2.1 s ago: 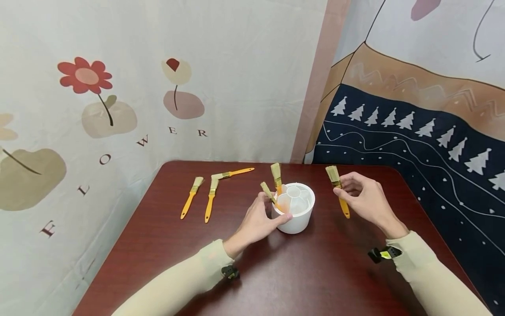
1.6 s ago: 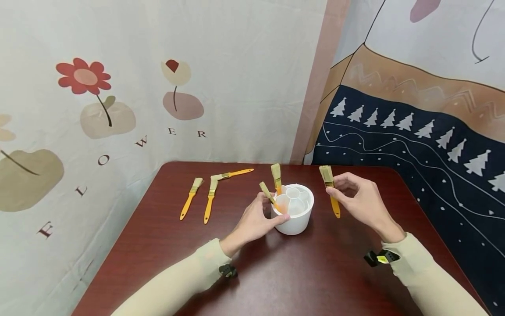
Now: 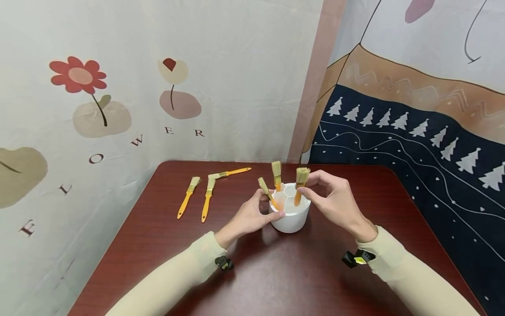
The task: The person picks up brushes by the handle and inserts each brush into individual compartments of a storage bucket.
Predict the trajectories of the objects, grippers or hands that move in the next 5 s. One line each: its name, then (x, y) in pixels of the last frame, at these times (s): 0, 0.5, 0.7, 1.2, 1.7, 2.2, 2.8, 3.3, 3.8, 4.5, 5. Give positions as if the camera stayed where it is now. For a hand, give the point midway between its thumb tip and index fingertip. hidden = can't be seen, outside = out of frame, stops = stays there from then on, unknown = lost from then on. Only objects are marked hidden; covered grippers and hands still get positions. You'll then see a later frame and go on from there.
yellow-handled brush: (300, 186) (294, 196) (293, 199) (292, 203) (291, 206) stops
right hand: (293, 187) (288, 199) (288, 203) (288, 207) (287, 210) (286, 212) (284, 213) (284, 214) (285, 213) (292, 203) (295, 199)

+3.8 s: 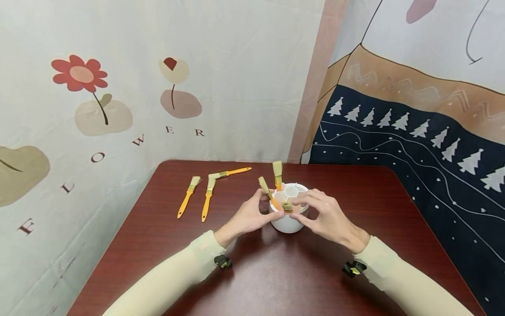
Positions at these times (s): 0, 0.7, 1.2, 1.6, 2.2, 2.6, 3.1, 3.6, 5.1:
left hand: (272, 203) (272, 203) (273, 203) (272, 203) (272, 203) (273, 202) (269, 203) (256, 201) (208, 191)
right hand: (285, 212) (293, 203) stops

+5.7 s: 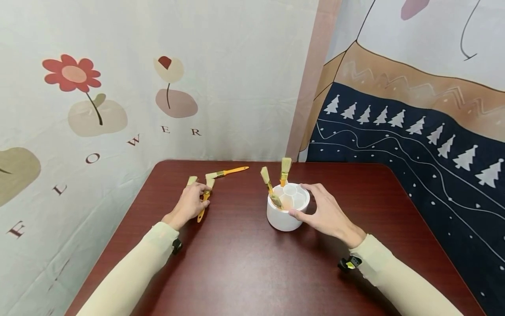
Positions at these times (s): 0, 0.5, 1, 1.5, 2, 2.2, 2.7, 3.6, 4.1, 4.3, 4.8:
yellow-handled brush: (204, 200) (211, 196) (215, 199) (216, 199) (216, 198) (216, 198) (217, 196) (222, 185) (228, 182) (231, 180) (244, 184)
left hand: (203, 197) (205, 197) (206, 198) (211, 198) (212, 199) (211, 199) (211, 197) (215, 186) (220, 185) (223, 184) (237, 180)

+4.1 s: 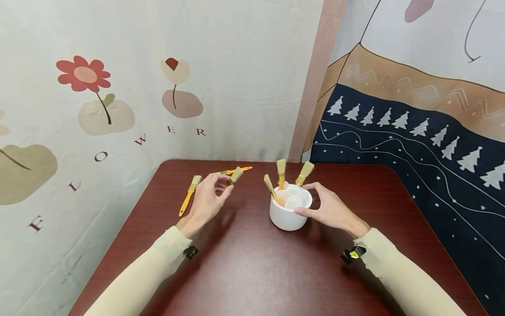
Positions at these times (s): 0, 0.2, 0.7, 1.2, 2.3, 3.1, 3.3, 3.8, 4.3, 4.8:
yellow-handled brush: (232, 181) (234, 179) (248, 183) (265, 183) (275, 193) stops
left hand: (224, 183) (227, 183) (241, 178) (257, 181) (272, 197) (255, 194) (233, 186) (186, 185) (183, 190) (186, 190)

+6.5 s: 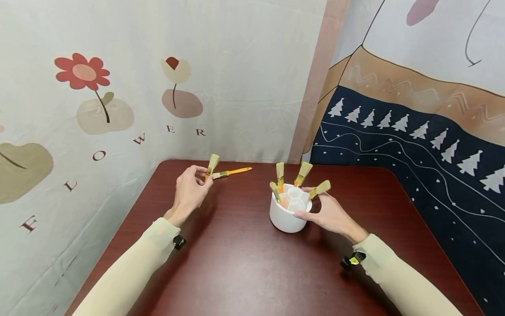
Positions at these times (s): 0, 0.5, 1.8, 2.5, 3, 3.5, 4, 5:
yellow-handled brush: (208, 175) (223, 179) (256, 185) (270, 190) (278, 196) stops
left hand: (201, 174) (216, 174) (249, 184) (264, 193) (270, 199) (273, 201) (270, 203) (267, 204)

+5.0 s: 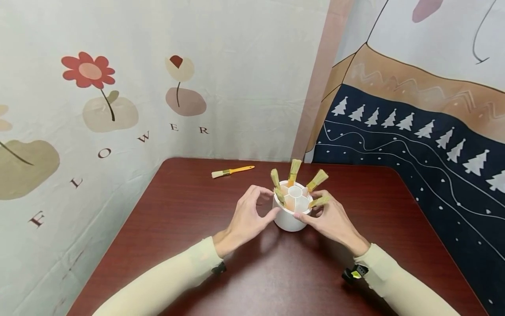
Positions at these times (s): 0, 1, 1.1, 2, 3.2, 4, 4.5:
yellow-handled brush: (233, 171) (233, 171) (233, 171) (235, 170) (240, 177) stops
left hand: (269, 203) (236, 178) (233, 177) (224, 176) (225, 181) stops

